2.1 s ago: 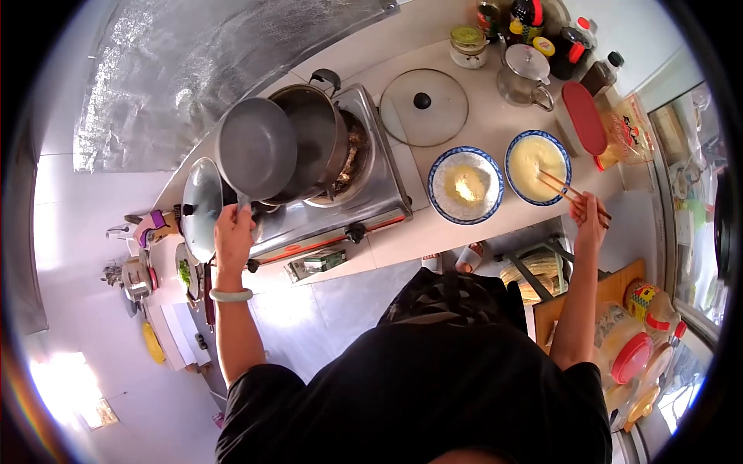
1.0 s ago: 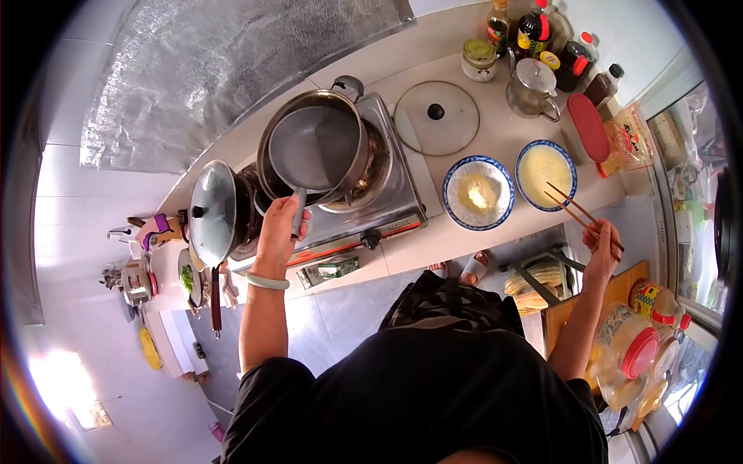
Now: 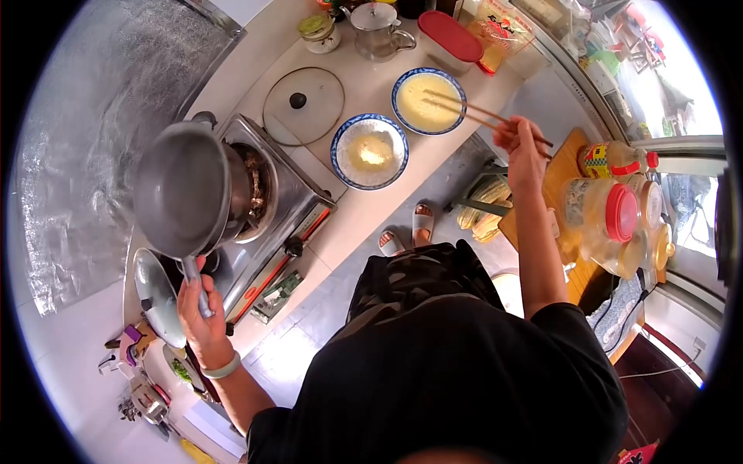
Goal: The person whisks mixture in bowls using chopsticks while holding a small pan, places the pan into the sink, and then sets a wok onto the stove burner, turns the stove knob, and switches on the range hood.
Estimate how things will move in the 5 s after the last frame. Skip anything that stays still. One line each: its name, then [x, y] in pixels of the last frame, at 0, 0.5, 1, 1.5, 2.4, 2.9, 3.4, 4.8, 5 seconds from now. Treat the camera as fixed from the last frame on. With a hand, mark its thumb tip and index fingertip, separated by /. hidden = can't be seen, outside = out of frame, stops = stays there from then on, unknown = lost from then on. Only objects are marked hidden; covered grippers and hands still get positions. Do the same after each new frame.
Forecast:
small gray pan: [181, 195] [262, 165] [288, 157] [310, 149] [310, 150] [315, 155] [317, 156] [313, 152] [312, 153]
pair of wooden chopsticks: [488, 118] [409, 165] [432, 164] [419, 157] [421, 155] [443, 151] [436, 141] [437, 149] [418, 155]
left hand: [190, 278]/[198, 259] [263, 269]/[266, 247] [292, 251]/[293, 233] [315, 235]/[314, 222] [319, 229]/[317, 218] [322, 232]/[320, 221] [324, 229]/[321, 220] [320, 225]/[318, 217] [319, 224]/[316, 216]
right hand: [525, 122]/[512, 120] [427, 157]/[419, 159] [450, 158]/[440, 159] [436, 149]/[428, 151] [432, 143]/[424, 148] [449, 140]/[439, 144] [446, 134]/[438, 137] [446, 140]/[436, 146] [433, 142]/[425, 147]

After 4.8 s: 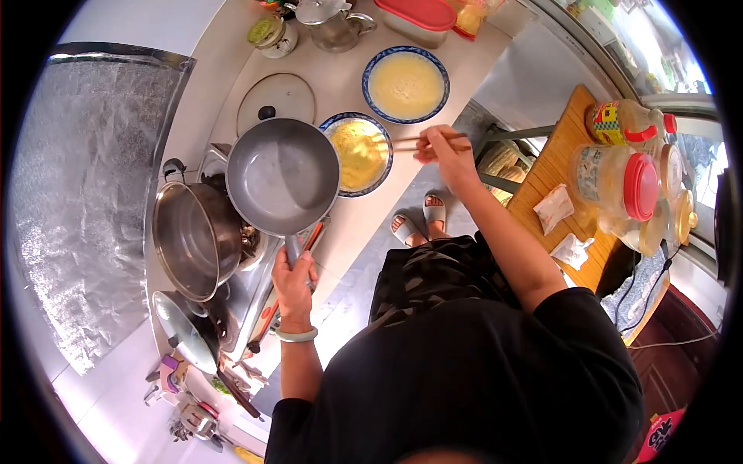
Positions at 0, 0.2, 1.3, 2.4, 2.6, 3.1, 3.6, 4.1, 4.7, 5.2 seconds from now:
pair of wooden chopsticks: [419, 144] [399, 154] [382, 142] [410, 145] [402, 120] [405, 121] [403, 118] [414, 132] [407, 146] [369, 132]
right hand: [427, 131]/[418, 139] [413, 137]/[405, 143] [394, 128]/[387, 134] [414, 128]/[410, 138] [407, 105]/[403, 113] [412, 107]/[407, 115] [413, 105]/[407, 112] [419, 119]/[416, 125] [411, 129]/[406, 139] [374, 118]/[369, 127]

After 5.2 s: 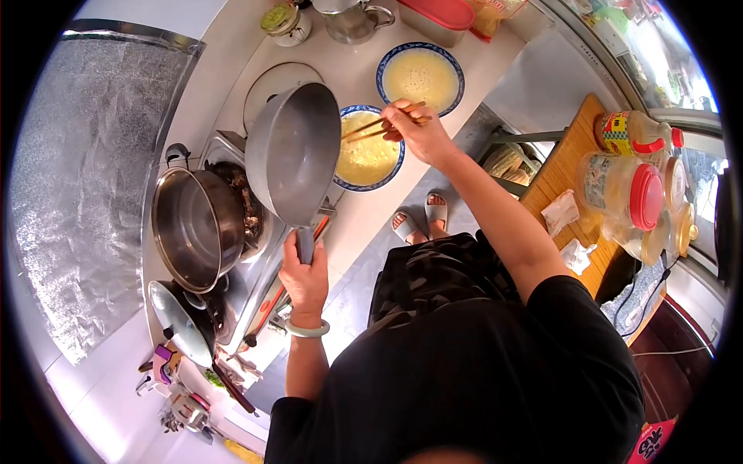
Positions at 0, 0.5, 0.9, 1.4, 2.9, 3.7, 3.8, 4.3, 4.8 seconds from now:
small gray pan: [295, 155] [282, 157] [282, 157] [276, 164] [285, 161] [281, 170] [281, 169] [274, 168] [275, 168]
pair of wooden chopsticks: [384, 125] [423, 125] [409, 105] [407, 126] [390, 123] [406, 165] [393, 153] [406, 128] [432, 134]
right hand: [390, 111]/[385, 120] [423, 114]/[420, 123] [401, 97]/[405, 107] [414, 113]/[409, 119] [403, 107]/[397, 112] [408, 148]/[403, 155] [402, 139]/[395, 145] [418, 117]/[410, 121] [438, 120]/[432, 125]

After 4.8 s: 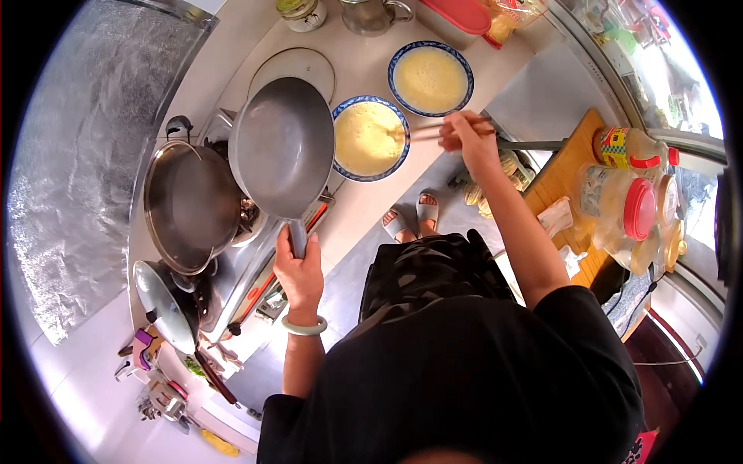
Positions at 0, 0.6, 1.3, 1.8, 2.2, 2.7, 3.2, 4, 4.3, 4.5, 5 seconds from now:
small gray pan: [282, 148] [283, 153] [283, 149] [281, 150] [285, 152] [290, 154] [306, 145] [185, 182] [164, 211] [158, 219] [151, 239]
pair of wooden chopsticks: [441, 130] [438, 136] [441, 128] [413, 140] [428, 144] [433, 122] [416, 145] [436, 127] [438, 134] [409, 136] [434, 131]
left hand: [313, 236]/[296, 224] [314, 239]/[298, 227] [314, 239]/[296, 228] [313, 240]/[297, 229] [319, 241]/[301, 229] [321, 243]/[303, 231] [331, 238]/[311, 223] [255, 285]/[241, 266] [238, 301]/[224, 279] [233, 309]/[220, 287] [229, 322]/[219, 300]
right hand: [449, 117]/[442, 122] [451, 120]/[444, 126] [457, 113]/[448, 118] [427, 123]/[420, 129] [444, 126]/[436, 131] [443, 111]/[436, 113] [431, 127]/[423, 132] [443, 116]/[436, 120] [450, 120]/[443, 125] [421, 120]/[414, 126] [448, 120]/[440, 124]

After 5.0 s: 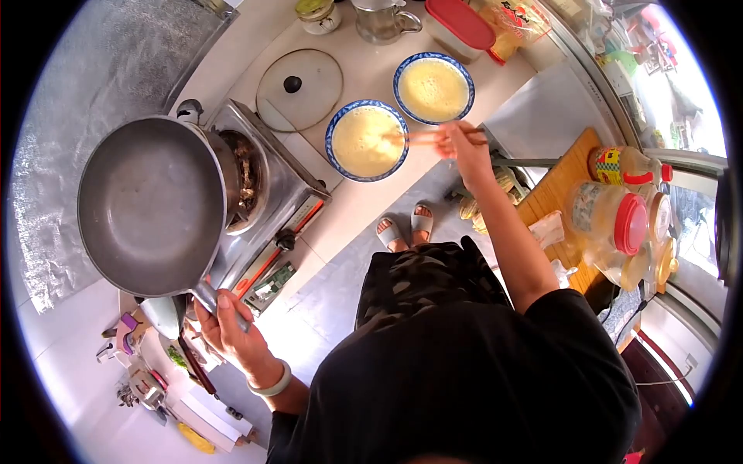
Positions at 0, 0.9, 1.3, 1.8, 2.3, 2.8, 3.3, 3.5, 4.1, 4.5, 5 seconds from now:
small gray pan: [152, 206] [154, 208] [156, 200] [158, 210] [159, 210] [148, 206] [148, 202] [146, 202] [145, 207] [135, 219] [145, 216]
pair of wooden chopsticks: [433, 137] [404, 135] [413, 143] [436, 134] [413, 120] [410, 146] [429, 124] [408, 139] [409, 137] [413, 148] [435, 124]
left hand: [218, 298]/[210, 276] [213, 295]/[208, 275] [215, 289]/[210, 268] [220, 294]/[213, 274] [220, 292]/[211, 273] [211, 290]/[203, 270] [210, 286]/[201, 266] [208, 285]/[199, 267] [206, 292]/[199, 271] [199, 302]/[192, 281] [206, 297]/[197, 277]
right hand: [447, 126]/[439, 130] [418, 123]/[410, 127] [427, 126]/[420, 132] [445, 121]/[437, 125] [422, 113]/[417, 118] [425, 128]/[419, 134] [440, 111]/[433, 115] [424, 122]/[417, 127] [415, 127]/[410, 131] [423, 132]/[418, 137] [444, 111]/[437, 116]

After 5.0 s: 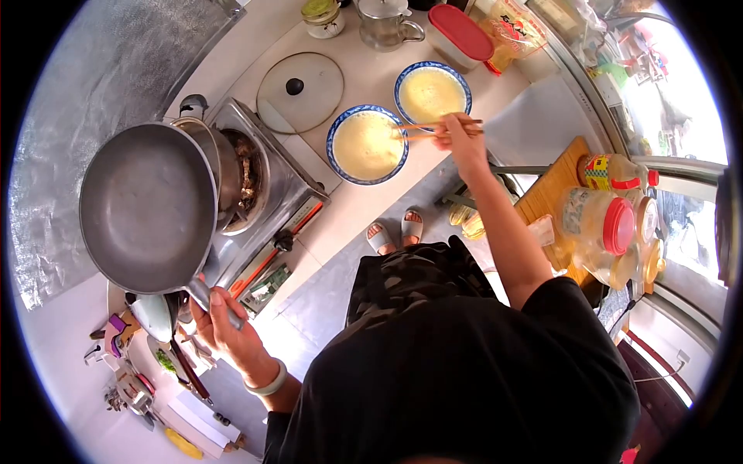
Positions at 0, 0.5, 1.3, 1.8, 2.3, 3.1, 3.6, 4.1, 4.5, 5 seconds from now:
small gray pan: [149, 209] [146, 199] [146, 202] [153, 177] [167, 170] [178, 152] [181, 155] [178, 160] [175, 167] [174, 174]
pair of wooden chopsticks: [437, 130] [410, 133] [405, 136] [481, 131] [475, 117] [495, 113] [477, 96] [479, 114] [481, 114] [491, 97]
left hand: [211, 295]/[200, 274] [205, 290]/[197, 269] [207, 290]/[199, 270] [213, 274]/[205, 252] [225, 271]/[217, 250] [231, 260]/[231, 239] [233, 261]/[229, 241] [235, 262]/[228, 241] [237, 269]/[231, 247] [235, 272]/[226, 250]
right hand: [445, 118]/[438, 122] [425, 122]/[418, 126] [418, 124]/[411, 131] [510, 125]/[497, 126] [493, 109]/[484, 112] [514, 107]/[505, 109] [495, 93]/[487, 93] [500, 101]/[491, 104] [502, 103]/[494, 106] [508, 94]/[498, 95]

